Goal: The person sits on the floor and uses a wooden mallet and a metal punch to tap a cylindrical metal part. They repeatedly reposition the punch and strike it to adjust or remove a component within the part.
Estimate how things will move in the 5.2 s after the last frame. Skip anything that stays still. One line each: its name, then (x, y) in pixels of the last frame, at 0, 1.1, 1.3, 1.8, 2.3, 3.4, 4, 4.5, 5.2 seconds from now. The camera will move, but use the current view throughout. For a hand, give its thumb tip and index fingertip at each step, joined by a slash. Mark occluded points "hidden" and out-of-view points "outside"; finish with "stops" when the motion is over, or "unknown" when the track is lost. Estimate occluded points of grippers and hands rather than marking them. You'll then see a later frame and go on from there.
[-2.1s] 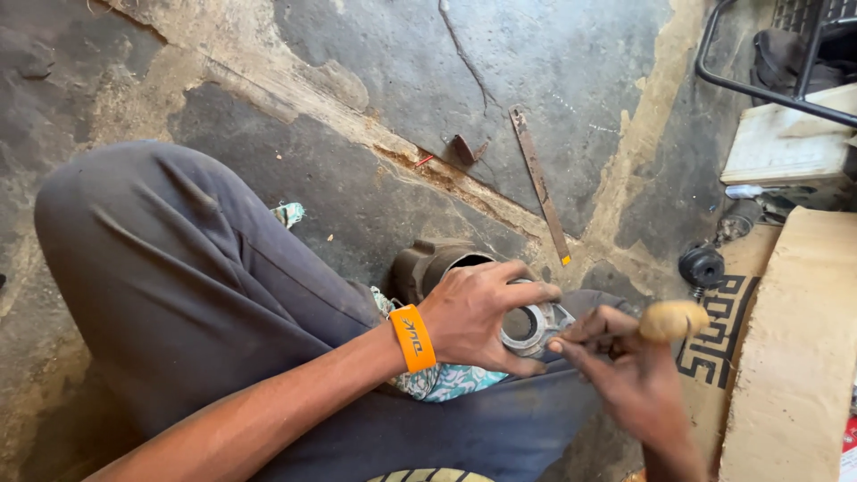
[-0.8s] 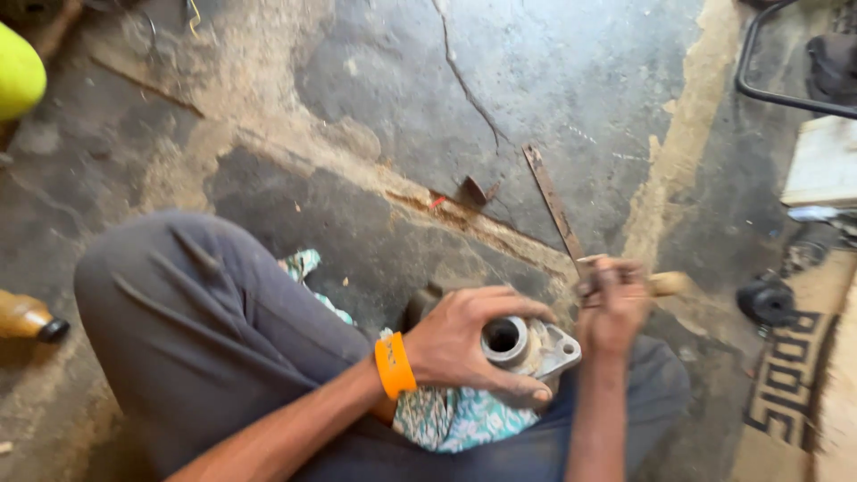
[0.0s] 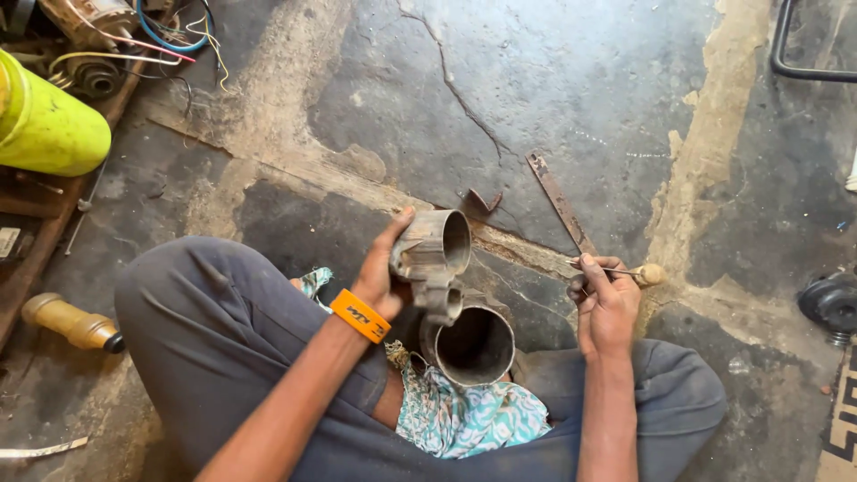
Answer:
silver cast metal housing: (431, 260) (492, 284) (529, 362) (552, 399) (537, 392) (521, 346) (528, 352) (532, 359) (555, 373)
thin metal punch with wooden handle: (621, 270) (612, 271) (614, 276) (611, 276) (621, 276) (609, 277) (611, 293) (661, 324) (725, 448)
left hand: (409, 212)/(434, 223) (489, 348)/(467, 235) (520, 420)/(536, 328) (525, 438)/(546, 387) (517, 432)/(543, 373) (511, 404)/(528, 333) (522, 407)/(532, 300) (539, 432)/(551, 312) (560, 437)/(560, 326)
right hand: (589, 261)/(593, 263) (576, 263)/(580, 264) (577, 266)/(581, 268) (573, 270)/(576, 271) (584, 268)/(590, 261) (575, 270)/(577, 267) (575, 300)/(575, 288) (613, 315)/(616, 304) (649, 416)/(651, 396)

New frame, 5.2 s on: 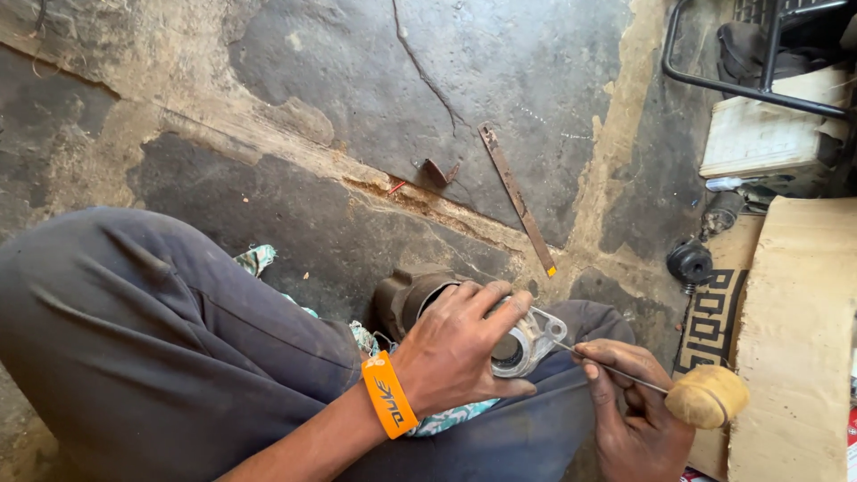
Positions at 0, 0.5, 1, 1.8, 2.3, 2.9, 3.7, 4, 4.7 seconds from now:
silver cast metal housing: (520, 339) (529, 343) (531, 340) (483, 327) (467, 326) (467, 325) (468, 325) (471, 326) (476, 327)
thin metal punch with wooden handle: (651, 384) (656, 366) (625, 384) (576, 335) (552, 297) (554, 290) (507, 336) (603, 322) (561, 307)
left hand: (525, 396)/(524, 295) (522, 403)/(534, 294) (509, 389)/(534, 297) (442, 356)/(510, 290) (421, 346)/(490, 297) (427, 347)/(497, 296) (429, 348)/(497, 290) (435, 352)/(499, 295) (429, 345)/(498, 296)
right hand: (591, 366)/(594, 349) (596, 351)/(601, 340) (575, 345)/(586, 340) (532, 337)/(530, 320) (516, 328)/(519, 316) (517, 324)/(515, 315) (479, 380)/(482, 357) (539, 339)/(539, 330) (520, 326)/(522, 314)

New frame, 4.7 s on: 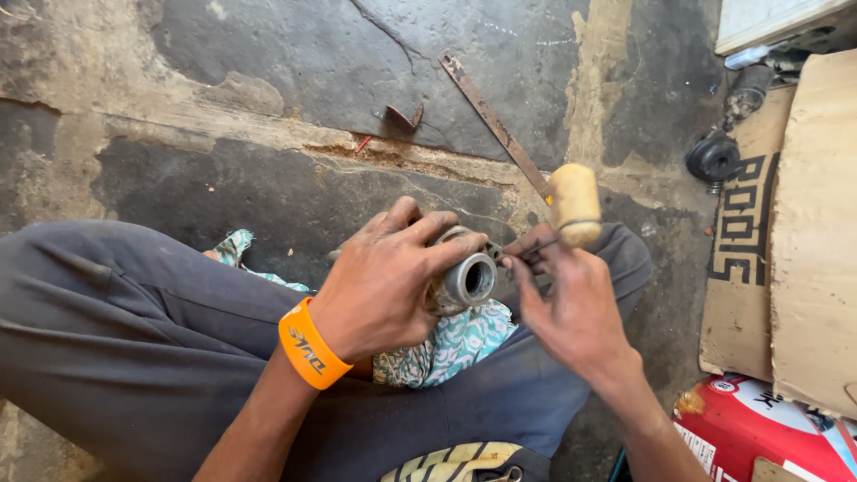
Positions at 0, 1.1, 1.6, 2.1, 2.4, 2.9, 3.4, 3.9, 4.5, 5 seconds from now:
silver cast metal housing: (463, 272) (463, 273) (479, 253) (509, 286) (488, 263) (507, 265) (497, 271) (486, 272) (481, 265) (478, 254)
thin metal punch with wooden handle: (553, 234) (563, 248) (609, 277) (605, 268) (608, 266) (615, 273) (667, 298) (607, 296) (593, 291) (580, 274)
left hand: (421, 298)/(480, 236) (447, 308)/(483, 237) (497, 313)/(465, 210) (455, 244)/(503, 248) (435, 234)/(484, 235) (501, 307)/(493, 225) (475, 311)/(491, 234) (474, 316)/(472, 234) (485, 323)/(476, 209) (493, 326)/(481, 202)
right hand: (513, 262)/(514, 250) (505, 278)/(502, 273) (588, 277)/(583, 270) (579, 268)/(566, 261) (590, 267)/(581, 261) (600, 267)/(590, 259) (607, 293)/(609, 275) (529, 288)/(535, 273) (513, 276)/(515, 266) (499, 279)/(497, 267)

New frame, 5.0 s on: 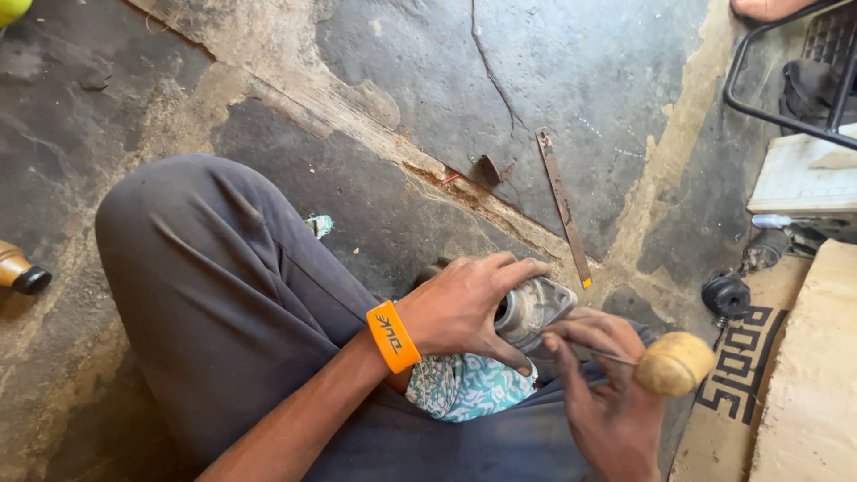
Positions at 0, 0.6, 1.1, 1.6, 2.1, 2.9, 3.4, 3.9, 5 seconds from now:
silver cast metal housing: (530, 311) (538, 323) (533, 331) (539, 329) (540, 328) (520, 321) stops
thin metal punch with wooden handle: (629, 359) (634, 375) (615, 408) (618, 393) (619, 419) (574, 421) (577, 407) (578, 421) (575, 413)
left hand: (528, 381)/(545, 266) (524, 377)/(561, 279) (529, 379)/(547, 284) (536, 379)/(543, 283) (539, 377)/(542, 281) (528, 372)/(520, 282) (530, 365)/(518, 282) stops
right hand: (547, 340)/(550, 328) (558, 345)/(563, 335) (547, 356)/(554, 342) (554, 348)/(562, 332) (551, 360)/(558, 347) (518, 363)/(522, 349) (517, 357)/(524, 347) (515, 362)/(525, 353) (515, 354)/(524, 343)

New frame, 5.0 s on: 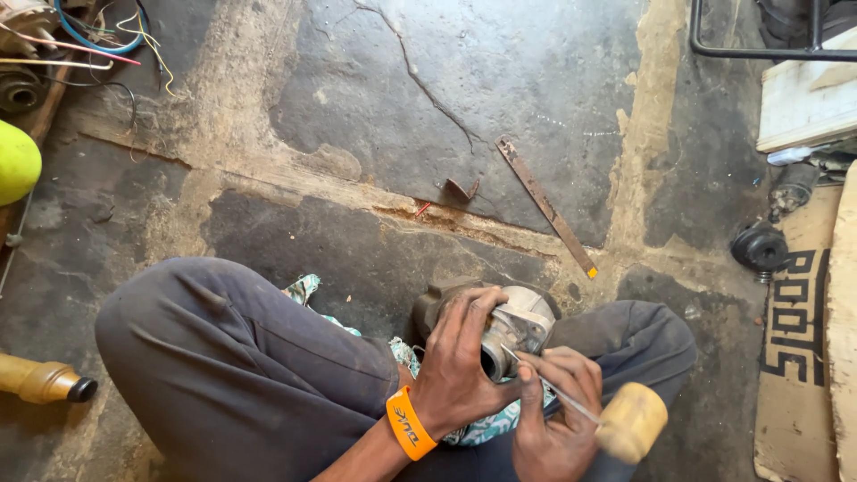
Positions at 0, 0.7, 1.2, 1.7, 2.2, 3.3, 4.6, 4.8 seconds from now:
thin metal punch with wooden handle: (592, 414) (579, 423) (588, 421) (590, 423) (592, 419) (591, 429) stops
right hand: (520, 365)/(525, 352) (507, 379)/(510, 367) (520, 368)/(524, 357) (519, 370)/(520, 358) (527, 371)/(529, 361) (525, 373)/(524, 364) (527, 379)/(527, 370) (523, 373)/(526, 361)

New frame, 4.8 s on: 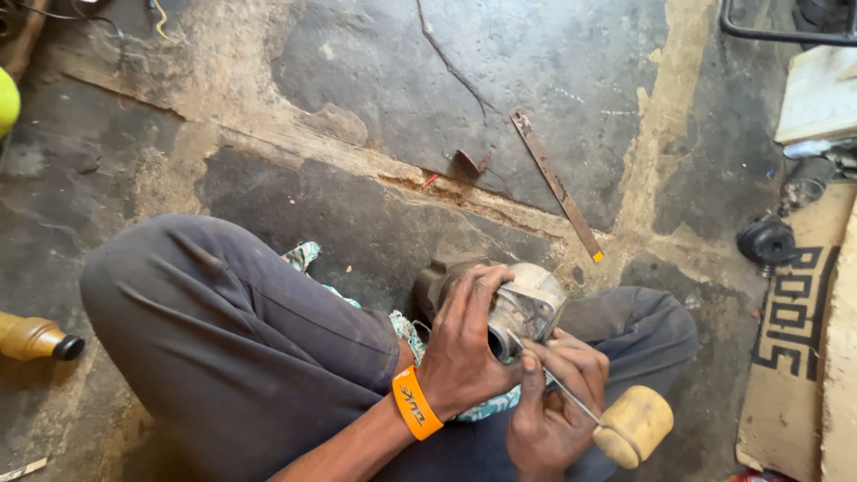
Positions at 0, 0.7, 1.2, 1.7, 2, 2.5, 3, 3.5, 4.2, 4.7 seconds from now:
thin metal punch with wooden handle: (592, 415) (605, 406) (610, 402) (616, 400) (621, 401) (622, 408) (617, 389) (621, 405) (589, 408) (586, 416)
right hand: (524, 354)/(528, 342) (539, 347)/(545, 337) (542, 346)/(546, 337) (544, 348)/(549, 339) (548, 347)/(549, 339) (547, 349)/(549, 341) (545, 343)/(550, 334) (549, 348)/(552, 338) (521, 355)/(526, 346) (517, 356)/(521, 348)

